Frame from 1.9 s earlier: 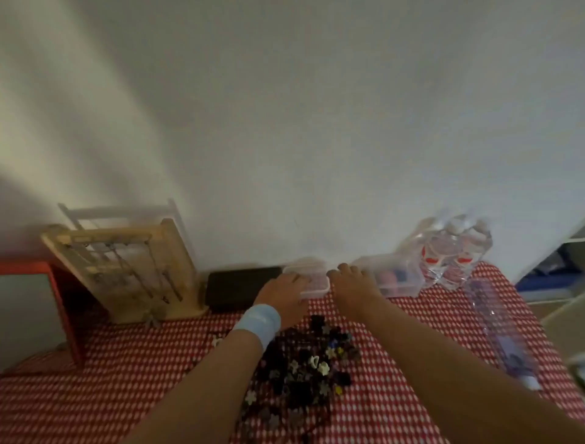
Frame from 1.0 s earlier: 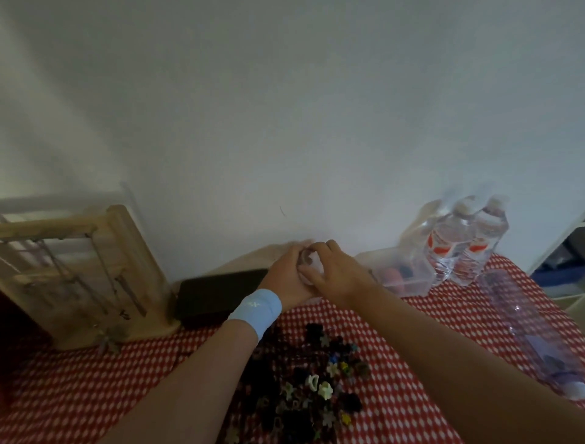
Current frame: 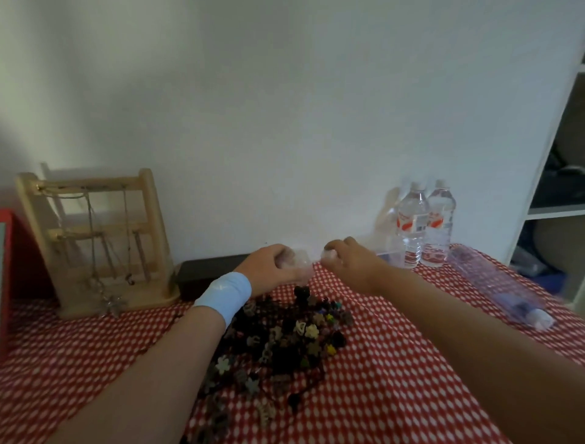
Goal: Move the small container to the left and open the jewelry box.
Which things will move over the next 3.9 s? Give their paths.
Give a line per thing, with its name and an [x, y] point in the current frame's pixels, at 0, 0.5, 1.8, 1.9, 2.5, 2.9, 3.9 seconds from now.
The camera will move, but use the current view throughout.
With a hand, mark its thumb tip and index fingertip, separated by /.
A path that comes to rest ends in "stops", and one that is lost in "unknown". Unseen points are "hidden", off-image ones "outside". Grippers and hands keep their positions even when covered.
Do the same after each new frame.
small clear round container: [296, 264] [271, 267] hidden hidden hidden hidden hidden
clear round lid: [329, 256] hidden hidden hidden [329, 288] stops
left hand: [310, 272]/[296, 261] [284, 281]/[269, 246] [195, 283]/[200, 263] [195, 286]/[201, 265] [190, 282]/[195, 276] [194, 270]/[206, 251] [209, 286]/[216, 289]
right hand: [323, 259]/[323, 252] [292, 262]/[282, 254] [241, 270]/[231, 258] [243, 276]/[236, 266] [242, 281]/[241, 272] [238, 267]/[236, 256] [248, 276]/[234, 250]

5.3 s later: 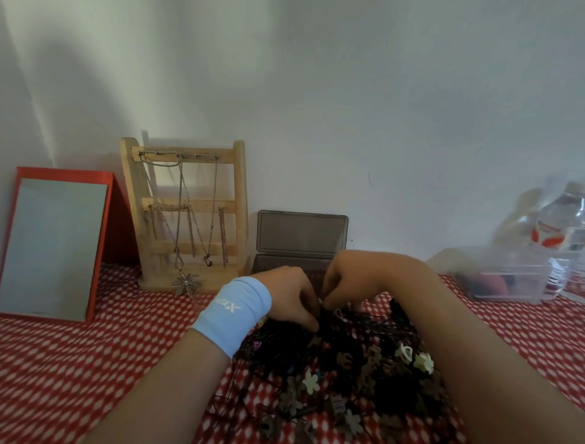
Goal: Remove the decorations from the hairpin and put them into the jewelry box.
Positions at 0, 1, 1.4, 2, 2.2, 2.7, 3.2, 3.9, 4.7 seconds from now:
small white triangular hair clip: [262, 318] [262, 318] [262, 318] [273, 290] [288, 259] hidden hidden hidden hidden
left hand: [321, 324]/[319, 314] [299, 274]/[301, 285] [285, 251]/[281, 269] [275, 292]/[276, 286] [293, 261]/[292, 255] [311, 282]/[317, 280] [304, 273]/[311, 268] [297, 270]/[308, 263] [311, 272]/[320, 264]
right hand: [325, 305]/[324, 305] [312, 292]/[296, 278] [293, 269]/[294, 274] [316, 264]/[311, 261] [332, 295]/[316, 299] [340, 313]/[334, 310] [339, 271]/[325, 267] [324, 298]/[317, 291] [334, 293]/[333, 284]

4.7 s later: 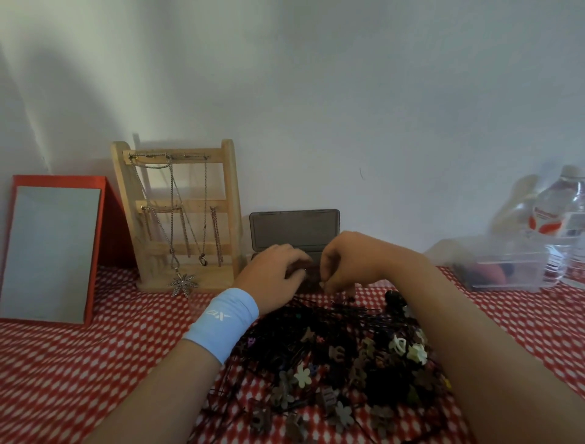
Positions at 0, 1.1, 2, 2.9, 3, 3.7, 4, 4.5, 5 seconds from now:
left hand: [304, 268]/[313, 259] [297, 306]/[297, 309] [267, 320]/[276, 297] [283, 276]/[289, 267] [276, 276]/[286, 269] [346, 354]/[350, 344] [344, 345]/[350, 332] [359, 351]/[372, 347] [349, 307]/[354, 307]
right hand: [327, 288]/[325, 279] [304, 344]/[303, 331] [298, 374]/[296, 362] [320, 263]/[312, 267] [318, 266]/[312, 271] [369, 344]/[355, 335] [368, 328]/[369, 320] [393, 340]/[392, 338] [391, 340]/[374, 334]

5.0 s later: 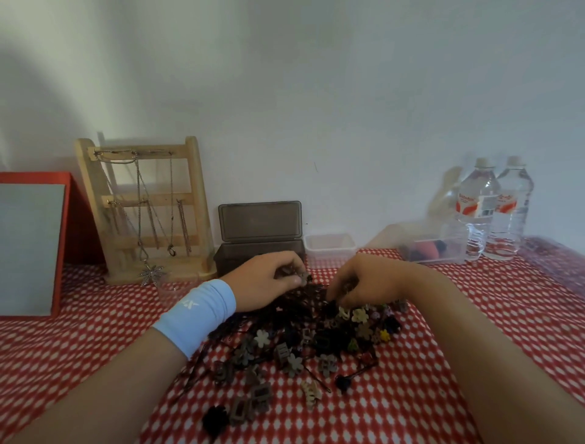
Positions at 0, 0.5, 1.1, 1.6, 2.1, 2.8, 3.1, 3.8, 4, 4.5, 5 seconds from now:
white openwork claw clip: [344, 312] [336, 286] hidden hidden hidden hidden hidden hidden hidden hidden hidden
cream rose hair clip: [359, 316] [359, 316] [359, 316] [356, 316] [360, 262] hidden hidden hidden hidden hidden hidden
left hand: [302, 279]/[306, 279] [270, 242]/[273, 243] [265, 240]/[268, 229] [335, 295]/[339, 292] [329, 285]/[328, 277] [262, 239]/[269, 235] [253, 248]/[259, 231] [252, 333]/[239, 333] [258, 347]/[248, 337] [220, 318]/[236, 324] [224, 280]/[233, 278]
right hand: [338, 304]/[324, 301] [332, 277]/[323, 268] [277, 238]/[273, 216] [352, 313]/[342, 302] [352, 267]/[347, 260] [313, 242]/[302, 235] [278, 244]/[271, 216] [256, 340]/[245, 327] [260, 323]/[246, 315] [245, 335]/[224, 337] [242, 340]/[220, 337]

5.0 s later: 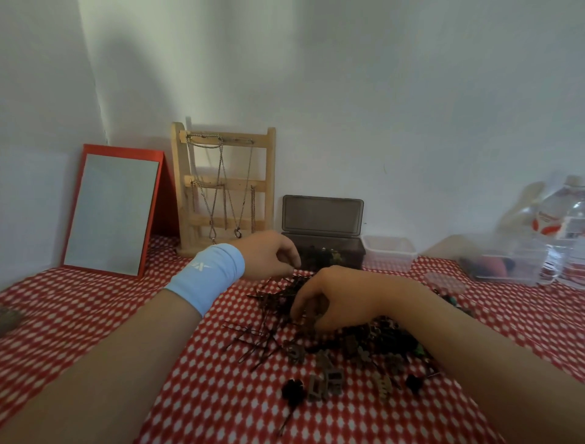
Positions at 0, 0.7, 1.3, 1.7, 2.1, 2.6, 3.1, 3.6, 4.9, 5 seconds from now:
left hand: [294, 266]/[301, 266] [306, 249]/[317, 243] [303, 362]/[307, 351] [326, 348]/[345, 343] [329, 342]/[338, 338] [318, 239]/[322, 235] [344, 236]/[353, 229] [423, 290]/[432, 286] [410, 291]/[417, 290] [413, 292]/[420, 290]
right hand: [312, 325]/[291, 318] [329, 240]/[322, 238] [337, 349]/[328, 338] [360, 334]/[344, 335] [357, 341]/[344, 333] [343, 236]/[340, 228] [384, 238]/[376, 239] [445, 293]/[434, 287] [463, 323]/[446, 318] [467, 337]/[451, 326]

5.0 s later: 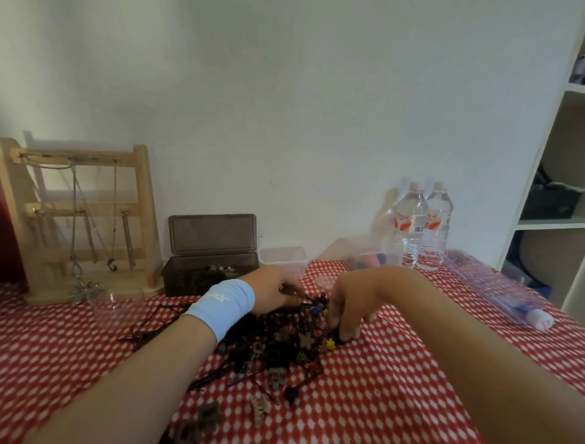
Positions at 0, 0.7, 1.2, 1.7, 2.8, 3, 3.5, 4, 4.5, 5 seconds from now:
black flower hair clip: [160, 443] [160, 443] [160, 443] [160, 443] [160, 443] [171, 435] [184, 322] [192, 254] hidden hidden
brown rectangular claw clip: [190, 429] [190, 429] [190, 429] [190, 429] [172, 397] hidden hidden hidden hidden hidden
gray-brown rectangular claw clip: [207, 417] [207, 417] [207, 417] [207, 417] [206, 404] hidden hidden hidden hidden hidden
beige wavy hair clip: [261, 407] [261, 407] [261, 407] [261, 407] [261, 407] [261, 407] [258, 405] [229, 255] hidden hidden
left hand: [299, 300]/[307, 297] [232, 254]/[240, 248] [204, 265]/[215, 257] [226, 329]/[220, 326] [163, 408]/[186, 396] [178, 443]/[193, 424] [210, 385]/[218, 366] [200, 259]/[203, 251] [192, 266]/[197, 256] [137, 297]/[145, 294]
right hand: [343, 334]/[332, 326] [259, 264]/[257, 254] [242, 253]/[233, 252] [224, 330]/[223, 321] [200, 421]/[197, 407] [229, 385]/[212, 384] [250, 415]/[241, 400] [226, 259]/[225, 251] [212, 250]/[202, 249] [139, 343]/[144, 333]

